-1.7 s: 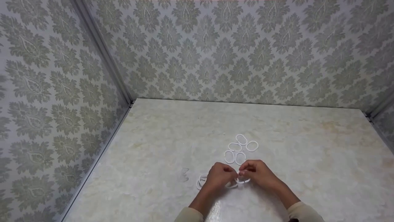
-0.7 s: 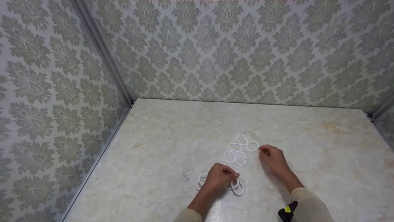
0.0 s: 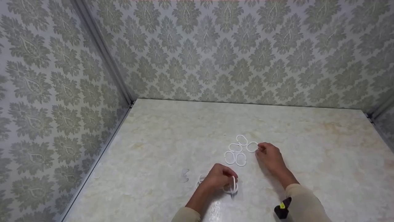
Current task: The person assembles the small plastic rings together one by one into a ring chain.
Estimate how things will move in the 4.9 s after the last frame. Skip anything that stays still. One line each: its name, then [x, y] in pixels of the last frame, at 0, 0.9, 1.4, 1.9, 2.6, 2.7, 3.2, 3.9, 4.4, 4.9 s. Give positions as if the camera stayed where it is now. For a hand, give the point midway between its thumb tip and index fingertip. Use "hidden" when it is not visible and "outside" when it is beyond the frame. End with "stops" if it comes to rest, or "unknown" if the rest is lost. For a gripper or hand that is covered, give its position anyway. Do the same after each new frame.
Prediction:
white plastic ring chain: [227, 188] [226, 189] [227, 189] [227, 188] [227, 190] [227, 190] [225, 188] [224, 186] [213, 177] [218, 182]
white plastic ring: [252, 147] [252, 148] [254, 150] [258, 153] [258, 155] [258, 155] [257, 159] stops
left hand: [233, 178] [233, 178] [235, 179] [235, 178] [235, 182] [234, 182] [229, 173] [227, 175] [222, 190] [229, 170]
right hand: [254, 147] [249, 146] [250, 148] [255, 148] [256, 149] [256, 150] [255, 153] stops

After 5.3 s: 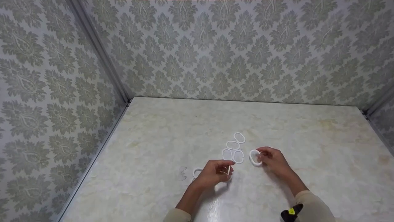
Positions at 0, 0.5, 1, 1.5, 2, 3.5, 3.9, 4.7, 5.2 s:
white plastic ring chain: [213, 176] [221, 179] [221, 180] [222, 181] [222, 181] [205, 172] [206, 170] [200, 162] [206, 156]
white plastic ring: [255, 157] [255, 158] [254, 158] [249, 160] [244, 165] [243, 167] [243, 165] [235, 155] [241, 151]
white plastic ring: [238, 157] [238, 157] [238, 157] [238, 157] [238, 157] [238, 157] [238, 157] [254, 152] [261, 151]
left hand: [228, 169] [229, 165] [228, 162] [231, 165] [232, 164] [232, 161] [233, 161] [227, 153] [232, 148]
right hand: [254, 152] [254, 152] [252, 153] [248, 157] [241, 162] [240, 163] [240, 161] [250, 154] [258, 147]

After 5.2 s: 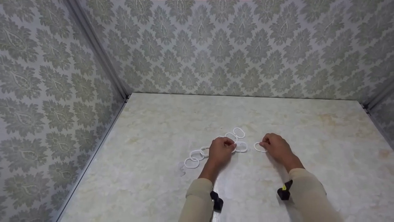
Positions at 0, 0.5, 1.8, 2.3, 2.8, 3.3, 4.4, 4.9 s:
white plastic ring: [240, 147] [240, 146] [235, 145] [235, 147] [235, 145] [235, 146] [230, 160] hidden
white plastic ring: [260, 147] [254, 142] [246, 144] [246, 144] [245, 144] [241, 147] [243, 155] [242, 157]
white plastic ring: [239, 133] [239, 133] [239, 133] [239, 133] [239, 133] [239, 133] [239, 133] [252, 130]
left hand: [232, 143] [232, 141] [229, 142] [230, 144] [227, 145] [229, 147] [234, 152] [233, 153]
right hand: [258, 142] [254, 137] [246, 140] [245, 141] [245, 141] [243, 143] [238, 141] [223, 140]

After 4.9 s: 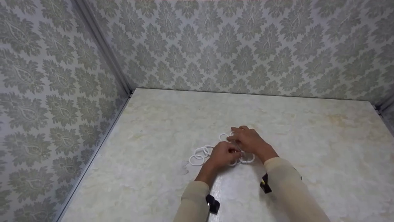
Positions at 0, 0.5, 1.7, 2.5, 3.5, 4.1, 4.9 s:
white plastic ring chain: [209, 152] [209, 151] [209, 151] [209, 151] [224, 154] [216, 151] [216, 152]
white plastic ring: [247, 157] [245, 154] [242, 146] [243, 147] [246, 151] hidden hidden
white plastic ring: [224, 138] [260, 132] [259, 139] [253, 147] [259, 150] [256, 152] [255, 152]
white plastic ring: [257, 129] [272, 127] stops
left hand: [237, 153] [237, 149] [234, 147] [236, 148] [227, 148] [248, 142] [250, 151]
right hand: [227, 138] [257, 136] [257, 137] [252, 144] stops

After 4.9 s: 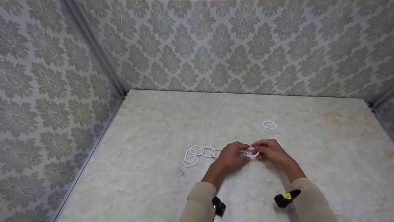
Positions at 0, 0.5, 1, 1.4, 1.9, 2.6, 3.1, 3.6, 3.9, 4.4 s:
white plastic ring: [251, 152] [251, 151] [251, 150] [250, 148] [246, 145] [247, 144] [246, 145] [248, 148] [249, 149] [249, 151]
white plastic ring: [275, 144] [275, 144] [275, 144] [275, 145] [274, 142] [252, 144] [253, 141] [256, 144] stops
left hand: [246, 151] [247, 153] [246, 151] [245, 150] [242, 147] [241, 146] [241, 147] [244, 147] [242, 146] [246, 143]
right hand: [249, 146] [249, 143] [275, 132] [274, 142] [271, 137] [250, 141] [251, 138] stops

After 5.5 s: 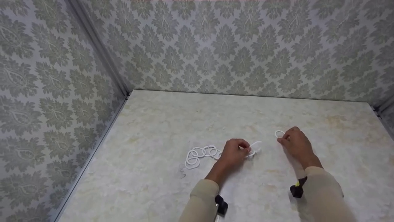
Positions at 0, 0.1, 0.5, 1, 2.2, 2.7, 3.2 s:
white plastic ring chain: [214, 152] [214, 152] [214, 152] [214, 152] [215, 151] [244, 148] [245, 151]
white plastic ring: hidden hidden hidden hidden hidden [249, 148] [257, 151]
white plastic ring: hidden hidden hidden hidden hidden [261, 146] [269, 151]
white plastic ring: [249, 154] [249, 154] hidden hidden hidden [273, 145] [282, 151]
white plastic ring: [255, 147] [256, 147] [256, 150] [255, 149] [258, 144] [286, 142] [295, 150]
white plastic ring: [280, 134] [280, 134] [279, 138] [268, 146] [268, 138] [296, 139] [304, 147]
left hand: [246, 147] [246, 147] [247, 148] [246, 147] [240, 145] [205, 146] [187, 141]
right hand: [276, 139] [276, 140] [275, 139] [267, 142] [267, 135] [292, 137] [303, 143]

